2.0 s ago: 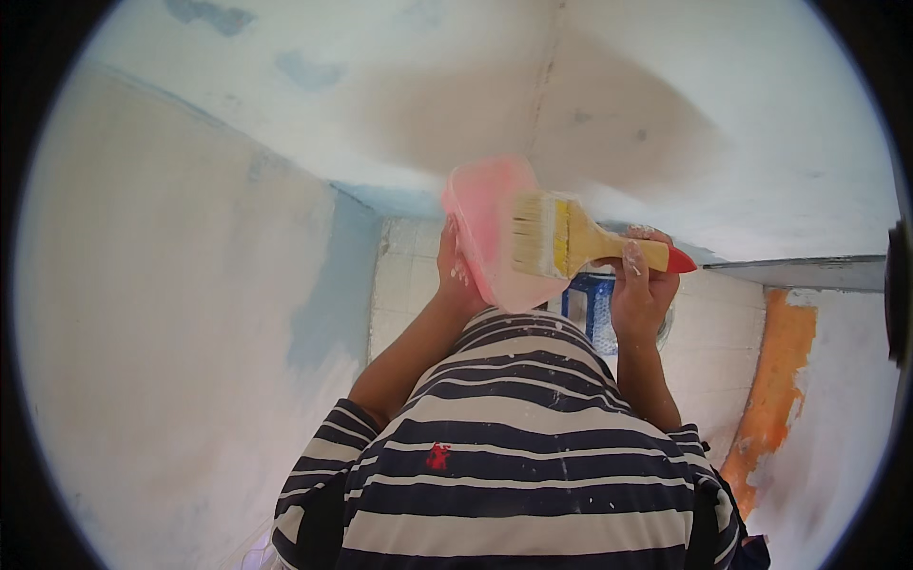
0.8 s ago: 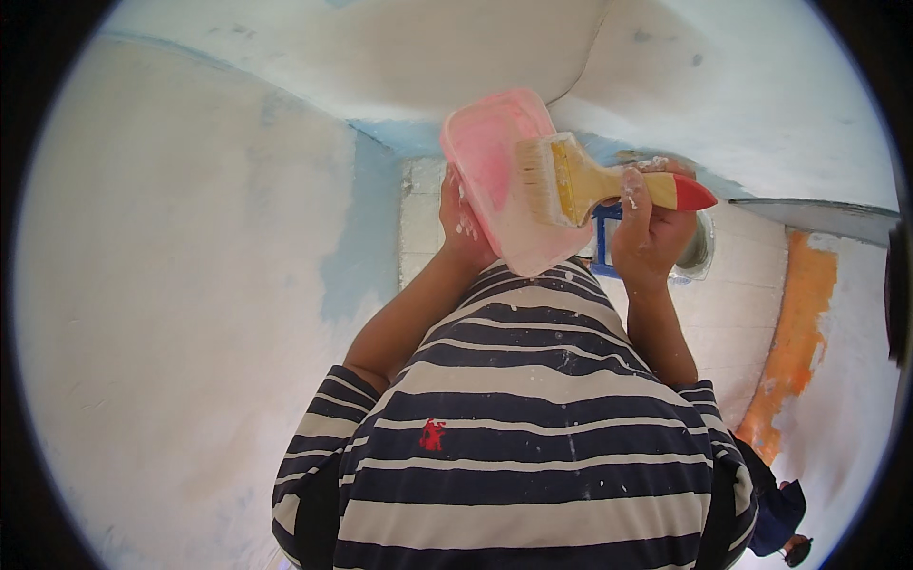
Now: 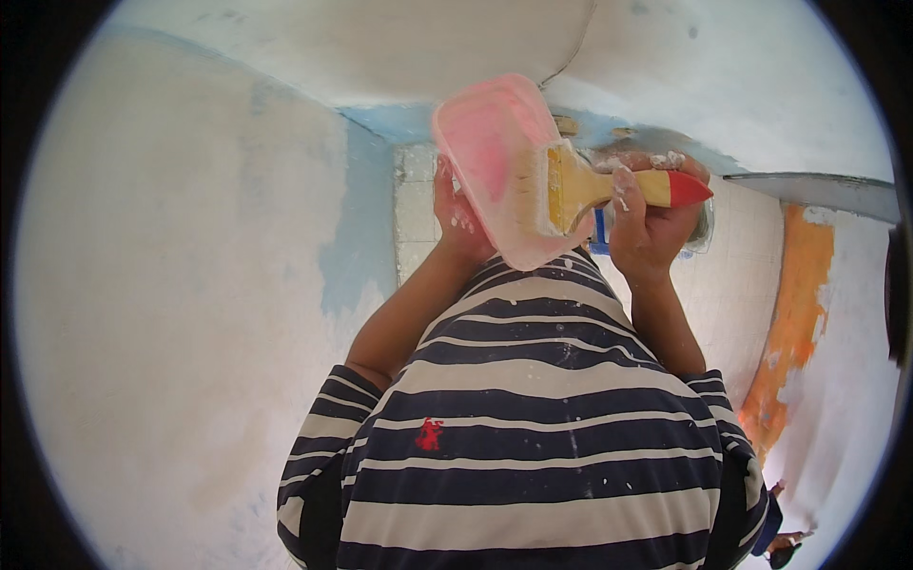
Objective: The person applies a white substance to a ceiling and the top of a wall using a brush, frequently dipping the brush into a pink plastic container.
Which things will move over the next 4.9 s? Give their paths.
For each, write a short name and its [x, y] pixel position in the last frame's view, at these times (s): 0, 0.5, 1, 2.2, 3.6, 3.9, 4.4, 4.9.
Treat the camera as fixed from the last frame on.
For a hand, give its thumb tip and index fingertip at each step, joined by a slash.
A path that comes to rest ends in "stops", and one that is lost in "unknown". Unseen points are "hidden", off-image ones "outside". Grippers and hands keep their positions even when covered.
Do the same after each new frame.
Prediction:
pink plastic container: [506, 171] [513, 159] [511, 145] [524, 165] [616, 120] [595, 125] [582, 127] [605, 124]
wooden paintbrush with red tip: [585, 188] [594, 183] [585, 173] [547, 142] [713, 161] [694, 159] [658, 133] [692, 115]
left hand: [442, 153]/[495, 134] [446, 148]/[498, 120] [443, 145]/[507, 108] [452, 149]/[515, 120] [611, 115]/[619, 107] [561, 110]/[589, 102] [548, 116]/[566, 135] [572, 112]/[597, 106]
right hand: [621, 175]/[652, 158] [618, 172]/[653, 154] [594, 173]/[635, 149] [570, 131]/[581, 109] [727, 196]/[725, 191] [698, 184]/[695, 180] [650, 146]/[652, 147] [690, 129]/[686, 130]

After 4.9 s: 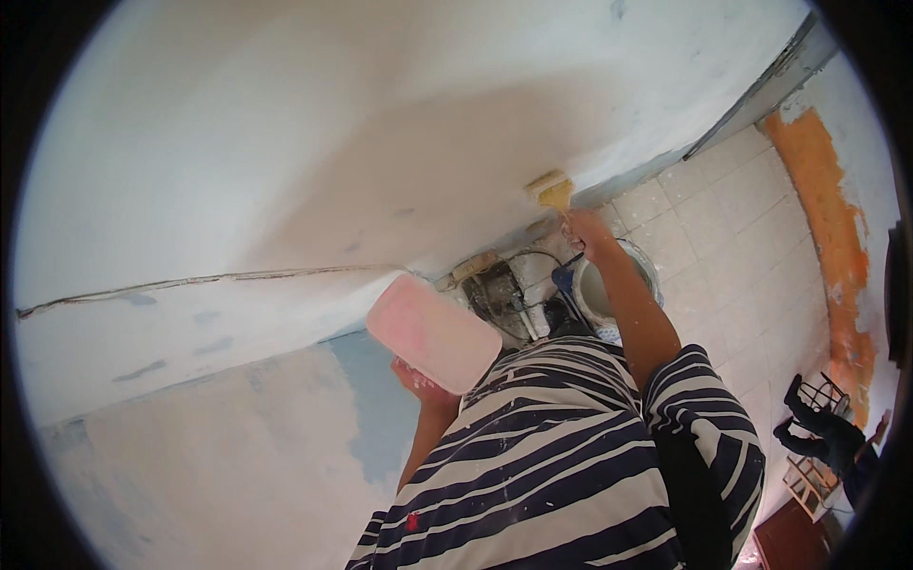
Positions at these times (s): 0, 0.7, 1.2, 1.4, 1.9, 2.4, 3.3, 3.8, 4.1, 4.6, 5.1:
pink plastic container: [434, 333] [438, 329] [430, 356] [432, 346] [444, 323] [429, 372] [450, 330] [433, 372] [446, 352] [443, 361] [440, 369]
wooden paintbrush with red tip: [558, 197] [585, 172] [541, 207] [523, 188] [558, 139] [528, 227] [521, 186] [540, 212] [525, 175] [542, 216] [535, 216]
left hand: [397, 351]/[417, 326] [407, 341]/[421, 316] [401, 371]/[417, 388] [407, 364]/[418, 349] [408, 350]/[426, 317] [407, 387]/[421, 406] [416, 351]/[431, 323] [403, 395]/[419, 369] [418, 370]/[430, 351] [413, 380]/[426, 354] [410, 386]/[425, 363]
right hand: [565, 213]/[561, 219] [590, 202]/[580, 204] [545, 221]/[548, 226] [531, 208]/[532, 213] [570, 183]/[553, 177] [532, 241]/[530, 248] [536, 211]/[527, 209] [549, 225]/[545, 233] [550, 205]/[536, 210] [553, 234]/[552, 234] [547, 230]/[544, 237]

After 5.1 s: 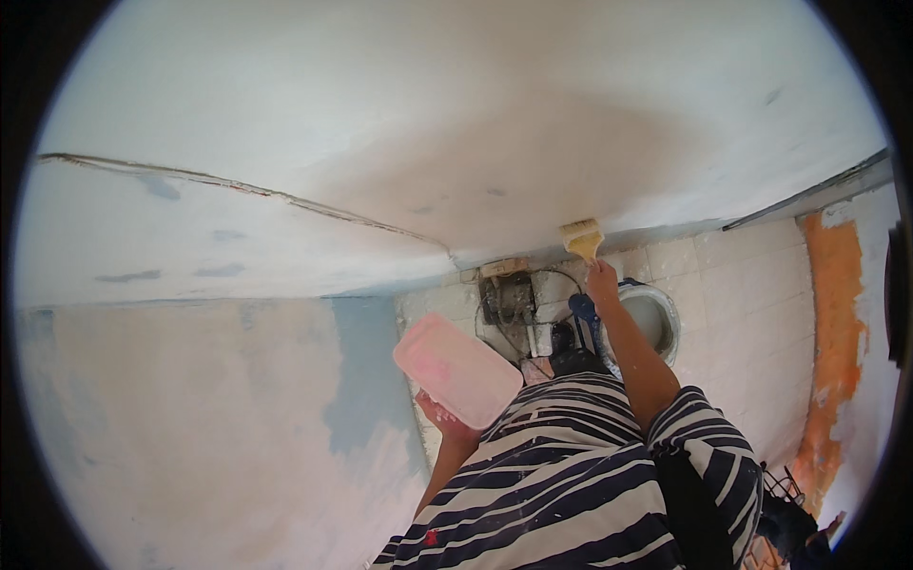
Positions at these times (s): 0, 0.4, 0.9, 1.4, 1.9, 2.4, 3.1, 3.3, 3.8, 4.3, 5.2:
pink plastic container: [458, 370] [472, 356] [448, 382] [453, 370] [472, 342] [454, 354] [482, 330] [479, 337] [474, 337] [503, 332] [472, 338]
wooden paintbrush with red tip: [585, 245] [586, 202] [576, 252] [591, 226] [621, 205] [618, 231] [649, 209] [633, 235] [632, 229] [705, 181] [587, 228]
left hand: [422, 378]/[444, 359] [438, 366]/[456, 357] [417, 390]/[437, 373] [418, 382]/[440, 364] [436, 352]/[458, 335] [422, 362]/[445, 342] [449, 332]/[473, 323] [441, 342]/[462, 338] [438, 342]/[461, 331] [455, 341]/[473, 343] [432, 353]/[455, 322]
right hand: [591, 262]/[586, 268] [598, 241]/[583, 244] [579, 272]/[579, 269] [595, 251]/[589, 259] [631, 235]/[619, 235] [627, 246]/[621, 256] [654, 234]/[643, 236] [639, 254]/[631, 257] [639, 244]/[636, 252] [710, 224]/[692, 228] [589, 249]/[583, 255]

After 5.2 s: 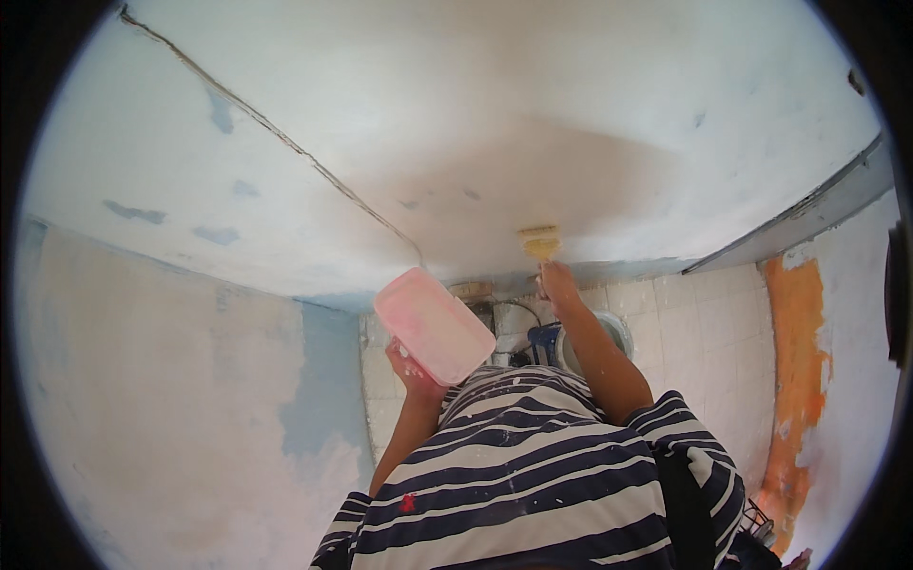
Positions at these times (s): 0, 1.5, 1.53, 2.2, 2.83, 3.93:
pink plastic container: [434, 326] hidden hidden [340, 370] [348, 372] [367, 378]
wooden paintbrush with red tip: [542, 247] [553, 200] [547, 211] [578, 142] [514, 304] [359, 406]
right hand: [543, 265]/[538, 270] [555, 227]/[549, 224] [554, 234]/[548, 231] [588, 188]/[574, 179] [517, 324]/[514, 326] [377, 425]/[379, 410]

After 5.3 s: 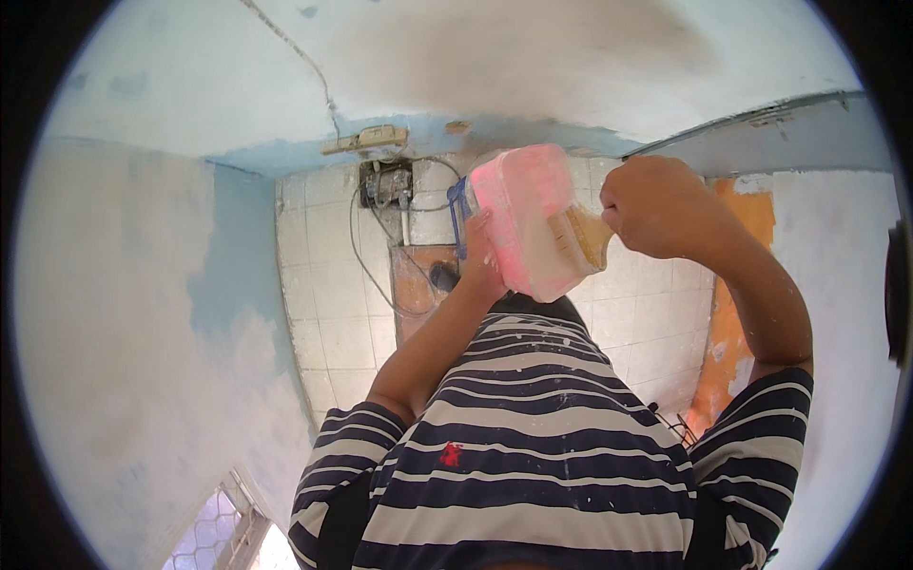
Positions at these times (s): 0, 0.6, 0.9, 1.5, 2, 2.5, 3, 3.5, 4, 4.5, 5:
pink plastic container: [525, 221] [583, 213] [630, 224] [647, 231] [623, 223] [568, 193] [522, 223] [513, 275] [500, 233] [486, 231] [478, 297]
wooden paintbrush with red tip: [588, 237] [654, 224] [702, 235] [721, 241] [680, 214] [640, 146] [559, 120] [515, 121] [617, 3] [551, 56] [501, 134]
left hand: [487, 203]/[522, 186] [544, 210]/[563, 183] [605, 224]/[614, 198] [625, 236]/[632, 210] [598, 226]/[607, 200] [530, 197]/[548, 168] [482, 235]/[497, 209] [470, 302]/[491, 269] [459, 251]/[475, 221] [443, 251]/[457, 220] [439, 325]/[448, 292]
right hand: [623, 212]/[632, 217] [684, 201]/[692, 207] [726, 219]/[733, 224] [750, 236]/[745, 232] [701, 240]/[700, 243] [651, 185]/[644, 184] [559, 136]/[557, 138] [513, 134]/[513, 137] [626, 32]/[616, 36] [553, 80]/[546, 81] [500, 154]/[496, 153]

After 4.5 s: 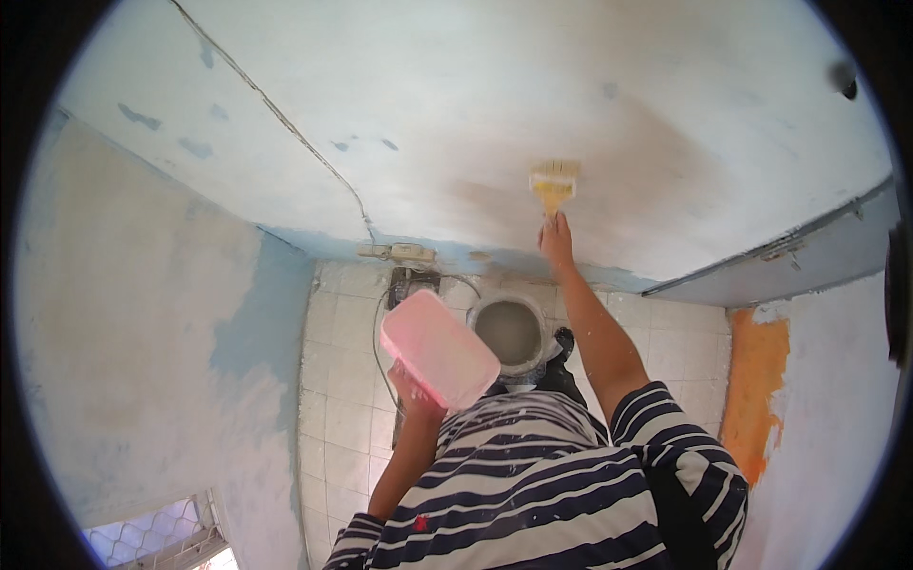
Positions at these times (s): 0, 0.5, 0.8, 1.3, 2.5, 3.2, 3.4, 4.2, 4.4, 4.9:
pink plastic container: [439, 349] [427, 396] [436, 393] [444, 354] [463, 361] [470, 353] [459, 373] [506, 316] [512, 313] [486, 316]
wooden paintbrush with red tip: [552, 191] [524, 256] [531, 249] [589, 150] [575, 230] [564, 236] [552, 259] [652, 276] [649, 277] [549, 336]
left hand: [399, 356]/[421, 335] [385, 406]/[406, 385] [394, 402]/[416, 382] [403, 363]/[427, 343] [418, 367]/[444, 350] [429, 349]/[453, 348] [417, 375]/[441, 371] [463, 307]/[493, 289] [468, 300]/[503, 281] [445, 313]/[471, 288]
right hand: [550, 215]/[545, 216] [519, 275]/[517, 273] [528, 259]/[524, 264] [598, 188]/[581, 189] [579, 246]/[571, 252] [565, 254]/[557, 256] [553, 273]/[549, 275] [656, 313]/[655, 305] [676, 317]/[672, 299] [590, 334]/[589, 332]

